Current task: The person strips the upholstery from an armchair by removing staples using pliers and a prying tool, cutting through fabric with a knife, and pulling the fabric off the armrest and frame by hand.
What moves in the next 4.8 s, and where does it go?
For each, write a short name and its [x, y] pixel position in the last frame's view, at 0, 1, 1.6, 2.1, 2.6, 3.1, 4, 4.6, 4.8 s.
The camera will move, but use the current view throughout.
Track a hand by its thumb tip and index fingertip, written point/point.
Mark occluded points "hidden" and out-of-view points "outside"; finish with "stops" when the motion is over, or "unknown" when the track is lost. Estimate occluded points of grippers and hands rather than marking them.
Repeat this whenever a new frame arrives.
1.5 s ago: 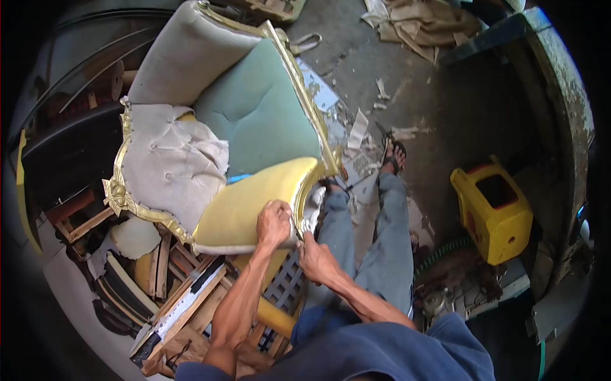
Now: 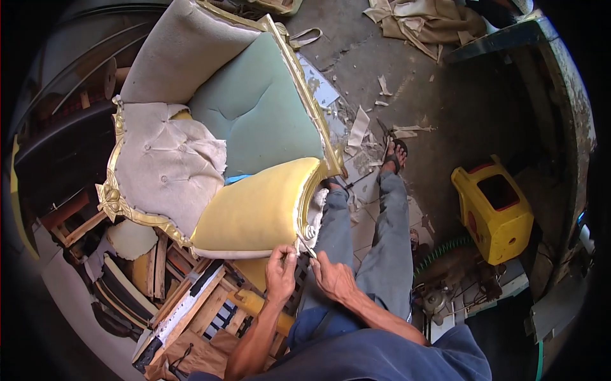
gold-framed armchair: [227, 143] [227, 143] [227, 143] [227, 143] [227, 143] [227, 143] [227, 143] [236, 180] [242, 169]
yellow-handled knife: [308, 250] [329, 254] [327, 234] [313, 231] [309, 225] [322, 211] [332, 244] [286, 226] [268, 219]
beige upholstery fabric panel: [241, 253] [255, 260] [252, 256] [273, 267] [274, 269] [272, 253] [274, 268] [280, 258] [292, 268]
left hand: [297, 249]/[297, 249] [309, 282]/[309, 282] [306, 240]/[315, 240] [307, 248]/[316, 248] [307, 244]/[314, 240] [314, 234]/[311, 224] [204, 271]/[205, 266] [216, 245]/[211, 231] [247, 247]/[241, 227]
right hand: [314, 260]/[320, 257] [330, 258]/[337, 256] [329, 240]/[333, 236] [315, 237]/[313, 232] [310, 230]/[310, 227] [318, 212]/[315, 214] [322, 248]/[319, 237] [310, 178]/[313, 166] [314, 195]/[308, 182]

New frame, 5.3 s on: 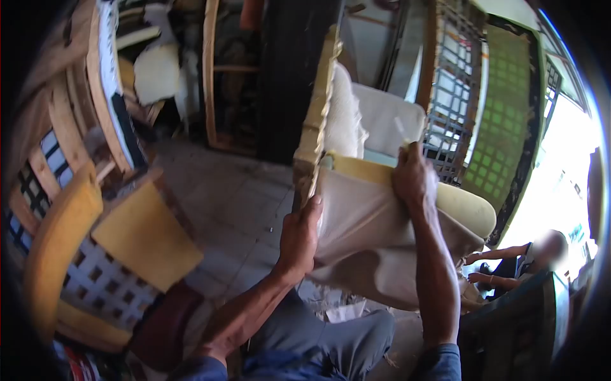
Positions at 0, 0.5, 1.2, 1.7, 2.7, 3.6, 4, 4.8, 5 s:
gold-framed armchair: [377, 181] [375, 193] [372, 190] [375, 180] [379, 211] stops
yellow-handled knife: [404, 141] [403, 148] [406, 151] [418, 152] [343, 204] [425, 260] [456, 282] hidden hidden
beige upholstery fabric panel: [372, 233] [359, 247] [349, 256] [345, 241] [322, 266] [332, 257] [357, 252] [366, 263] [368, 258]
left hand: [312, 190]/[324, 198] [322, 289]/[321, 294] [312, 216]/[315, 227] [318, 210]/[320, 212] [313, 217]/[321, 231] [319, 219]/[318, 228] [395, 243]/[394, 224] [391, 260]/[388, 252] [389, 260]/[388, 250]
right hand: [404, 146]/[411, 149] [403, 153]/[411, 157] [401, 159]/[408, 162] [412, 166]/[418, 158] [345, 214]/[349, 203] [446, 259]/[450, 248] [451, 287]/[454, 281] [463, 246]/[461, 232] [468, 251]/[470, 242]

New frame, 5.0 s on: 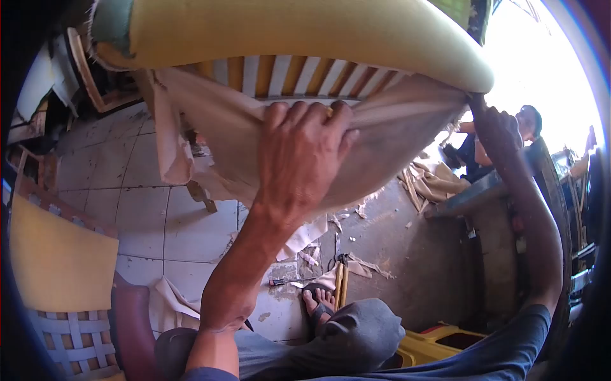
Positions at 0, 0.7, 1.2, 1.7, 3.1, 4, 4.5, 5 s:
yellow-handled knife: hidden [490, 158] [457, 144] [432, 130] [321, 50] [332, 53] [298, 73] [297, 95]
beige upholstery fabric panel: [305, 143] [357, 125] [437, 127] [410, 141] [198, 93] [204, 92] [207, 71] [193, 97]
left hand: [348, 132]/[339, 113] [465, 139]/[462, 133] [496, 165]/[477, 165] [441, 123]/[416, 108] [276, 99]/[264, 113] [302, 77]/[281, 93] [294, 81]/[273, 101] [275, 118]/[261, 126]
right hand: [467, 105]/[465, 92] [485, 157]/[476, 152] [451, 144]/[442, 138] [433, 126]/[415, 116] [313, 56]/[335, 61] [324, 64]/[337, 75] [293, 83]/[307, 93] [293, 101]/[305, 110]

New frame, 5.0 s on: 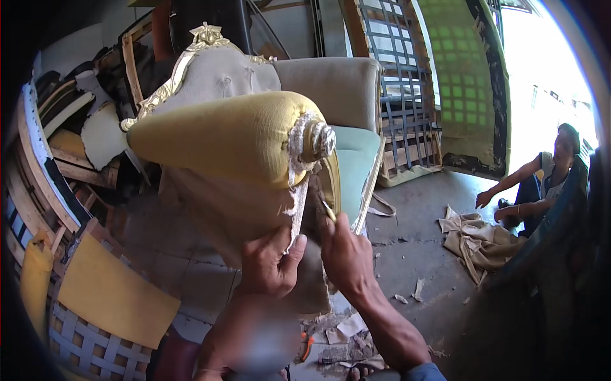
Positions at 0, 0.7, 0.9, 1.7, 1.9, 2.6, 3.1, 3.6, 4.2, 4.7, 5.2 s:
gold-framed armchair: [267, 152] [267, 152] [267, 152] [267, 152] [267, 152] [267, 152] [233, 171] [328, 152] [315, 155] stops
yellow-handled knife: [327, 210] [360, 194] [353, 171] [292, 204] [283, 207] [254, 219] [256, 156] [420, 50] [284, 193] [273, 192] [249, 175]
beige upholstery fabric panel: [243, 219] [255, 212] [255, 214] [236, 219] [230, 216] [190, 264] [201, 252] [241, 261] [254, 323] stops
left hand: [304, 235]/[295, 241] [308, 239]/[299, 241] [306, 242]/[297, 243] [250, 260]/[243, 268] [238, 268]/[242, 258] [162, 326]/[164, 325] [166, 157]/[157, 157] [227, 184]/[229, 181] [230, 227]/[215, 222] [219, 188]/[212, 174] [210, 180]/[206, 173]
right hand: [324, 216]/[335, 222] [375, 211]/[363, 196] [362, 188]/[357, 174] [278, 210]/[286, 214] [279, 216]/[282, 214] [242, 230]/[246, 236] [240, 167]/[260, 152] [408, 96]/[414, 80] [283, 190]/[282, 176] [272, 205]/[281, 202] [253, 185]/[254, 172]

